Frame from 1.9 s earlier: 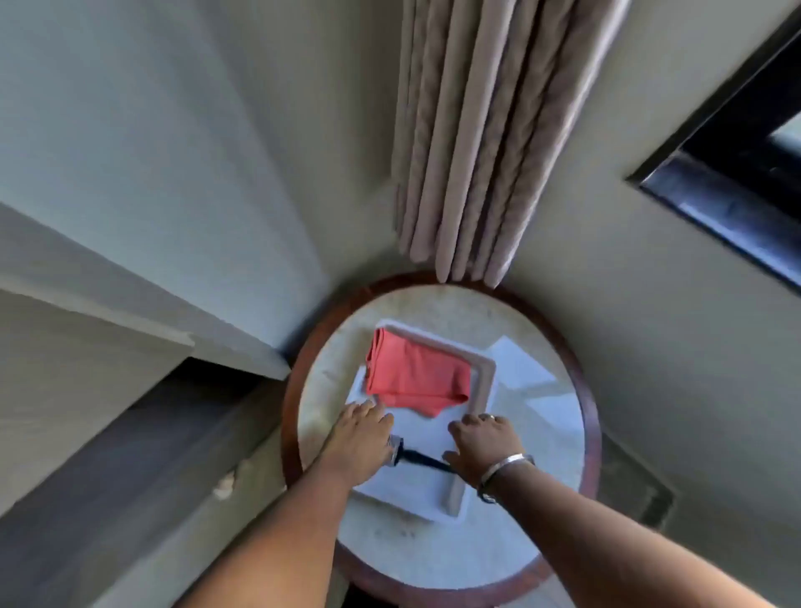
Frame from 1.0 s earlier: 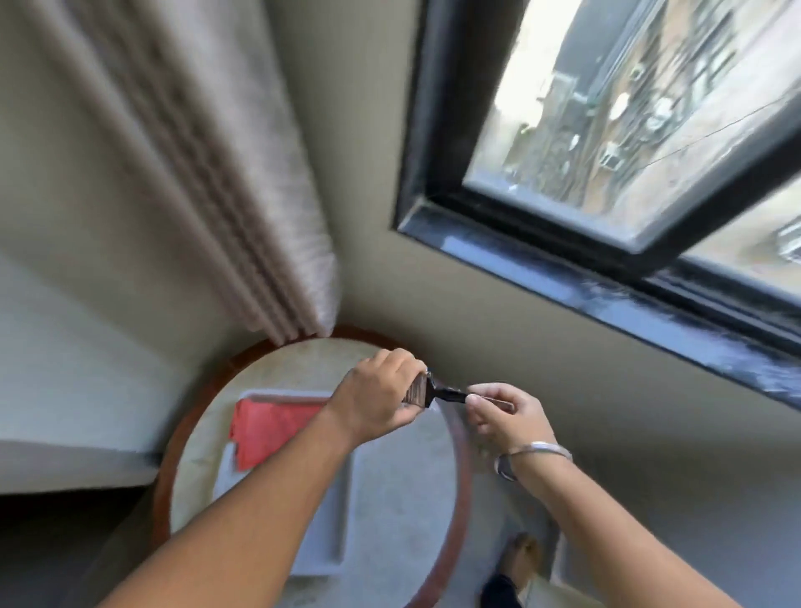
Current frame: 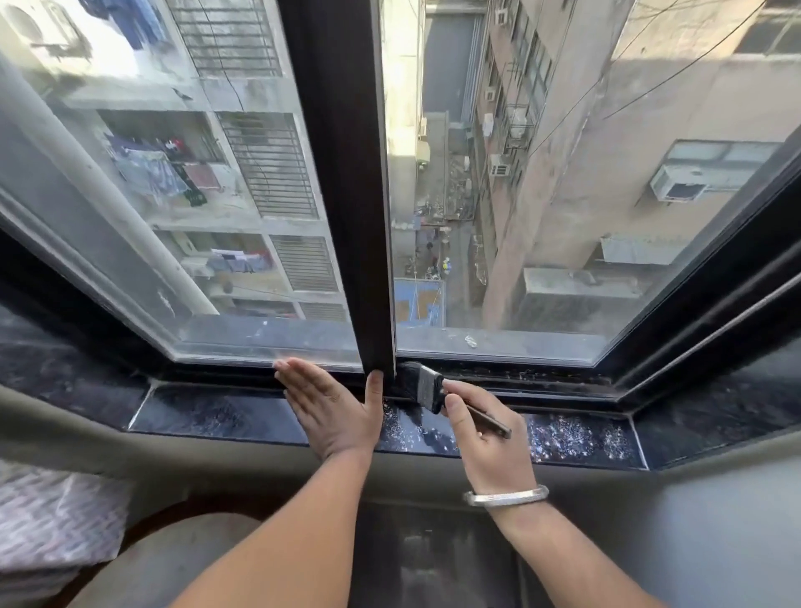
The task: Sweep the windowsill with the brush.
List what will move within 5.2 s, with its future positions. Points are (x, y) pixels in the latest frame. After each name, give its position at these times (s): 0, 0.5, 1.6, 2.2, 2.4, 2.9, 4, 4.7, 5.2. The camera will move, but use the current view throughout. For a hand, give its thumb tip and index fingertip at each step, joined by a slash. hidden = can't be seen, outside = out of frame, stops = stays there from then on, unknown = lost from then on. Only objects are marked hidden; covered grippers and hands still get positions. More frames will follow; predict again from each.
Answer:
black-handled paintbrush: (444, 397) (549, 400) (580, 422) (625, 424) (611, 413) (628, 438) (588, 432) (425, 404) (540, 418)
right hand: (451, 400)/(444, 387) (540, 400)/(538, 379) (576, 439)/(564, 408) (622, 450)/(613, 428) (619, 435)/(600, 417) (627, 437)/(605, 419) (590, 450)/(568, 437) (430, 415)/(420, 414) (538, 440)/(531, 428)

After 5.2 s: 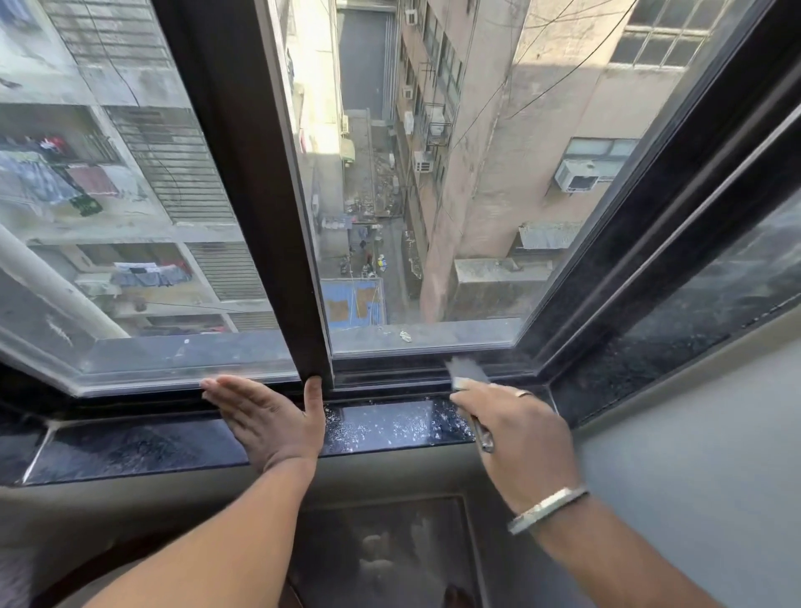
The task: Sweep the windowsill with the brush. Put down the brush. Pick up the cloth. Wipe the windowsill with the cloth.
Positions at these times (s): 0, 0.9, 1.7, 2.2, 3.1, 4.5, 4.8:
black-handled paintbrush: (471, 401) (525, 412) (494, 431) (188, 442) (164, 435) stops
red cloth: hidden hidden hidden outside outside (299, 514) (269, 459)
left hand: (308, 376)/(222, 385) (308, 375)/(222, 385) (321, 401)/(240, 370) (146, 470)/(146, 420) outside (254, 491)/(245, 461) (249, 413)/(233, 398)
right hand: (470, 422)/(462, 412) (525, 431)/(507, 409) (534, 415)/(509, 424) (230, 434)/(246, 449) outside (357, 490)/(359, 476) (313, 485)/(293, 437)

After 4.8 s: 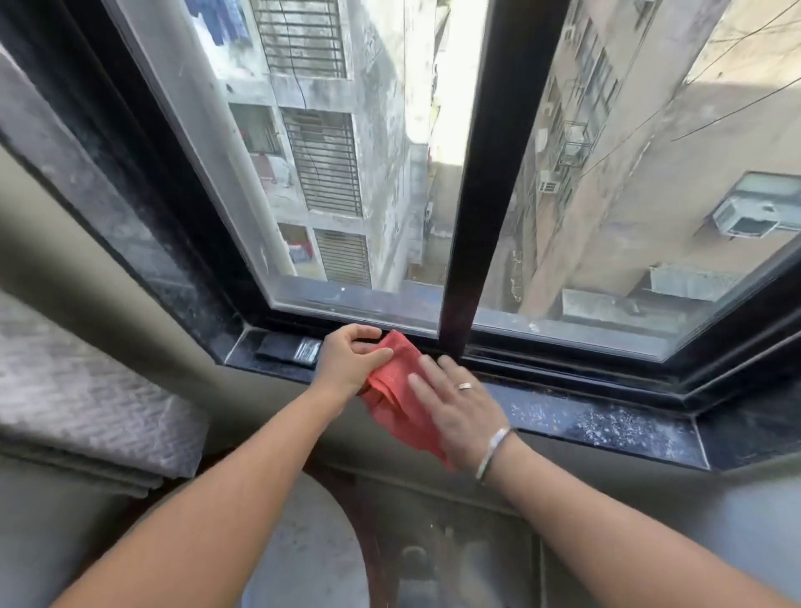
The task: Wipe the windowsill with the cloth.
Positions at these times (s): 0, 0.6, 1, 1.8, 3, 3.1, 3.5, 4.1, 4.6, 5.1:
red cloth: (403, 395) (425, 389) (588, 416) (634, 436) (653, 441) (664, 470) (649, 428) (653, 446) (638, 434) (644, 496)
left hand: (394, 352)/(382, 337) (361, 347)/(302, 326) (363, 350)/(305, 327) (488, 421)/(501, 360) (462, 415)/(467, 349) (462, 414)/(468, 349) (492, 425)/(503, 364) (501, 422)/(502, 353) (446, 410)/(441, 346) (445, 411)/(439, 349)
right hand: (435, 430)/(423, 385) (451, 456)/(452, 391) (623, 449)/(618, 427) (641, 502)/(658, 427) (669, 492)/(672, 429) (679, 544)/(682, 471) (674, 477)/(671, 425) (653, 477)/(670, 426) (642, 455)/(645, 437) (683, 527)/(628, 471)

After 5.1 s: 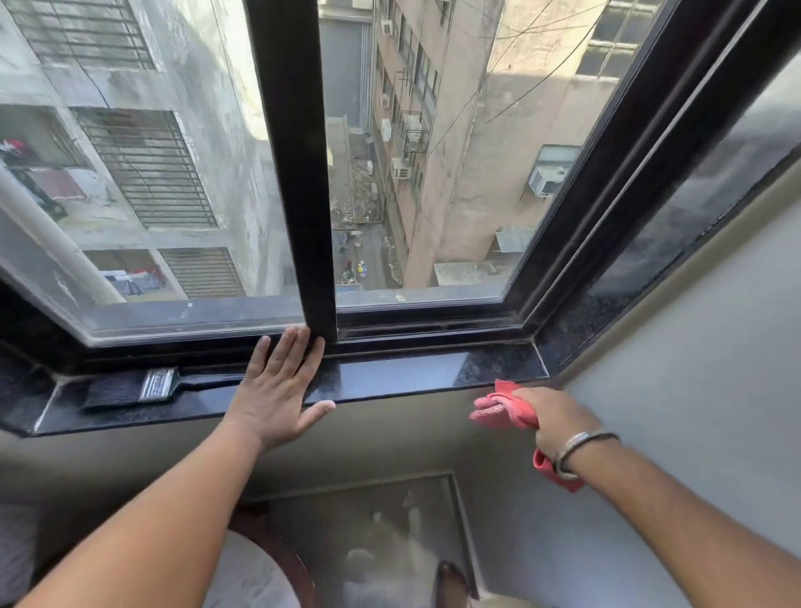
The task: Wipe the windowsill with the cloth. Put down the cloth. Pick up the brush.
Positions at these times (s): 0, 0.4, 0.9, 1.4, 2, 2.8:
black-handled paintbrush: (171, 384) (171, 384) (171, 384) (171, 384) (171, 384) (183, 403)
red cloth: (516, 416) (394, 451) (259, 523) outside outside outside
left hand: (331, 401)/(313, 342) (356, 369)/(371, 406) (232, 551)/(237, 512) outside outside (146, 426)/(141, 374)
right hand: (538, 429)/(495, 400) (418, 436)/(430, 431) (301, 569)/(240, 446) outside outside (210, 408)/(210, 383)

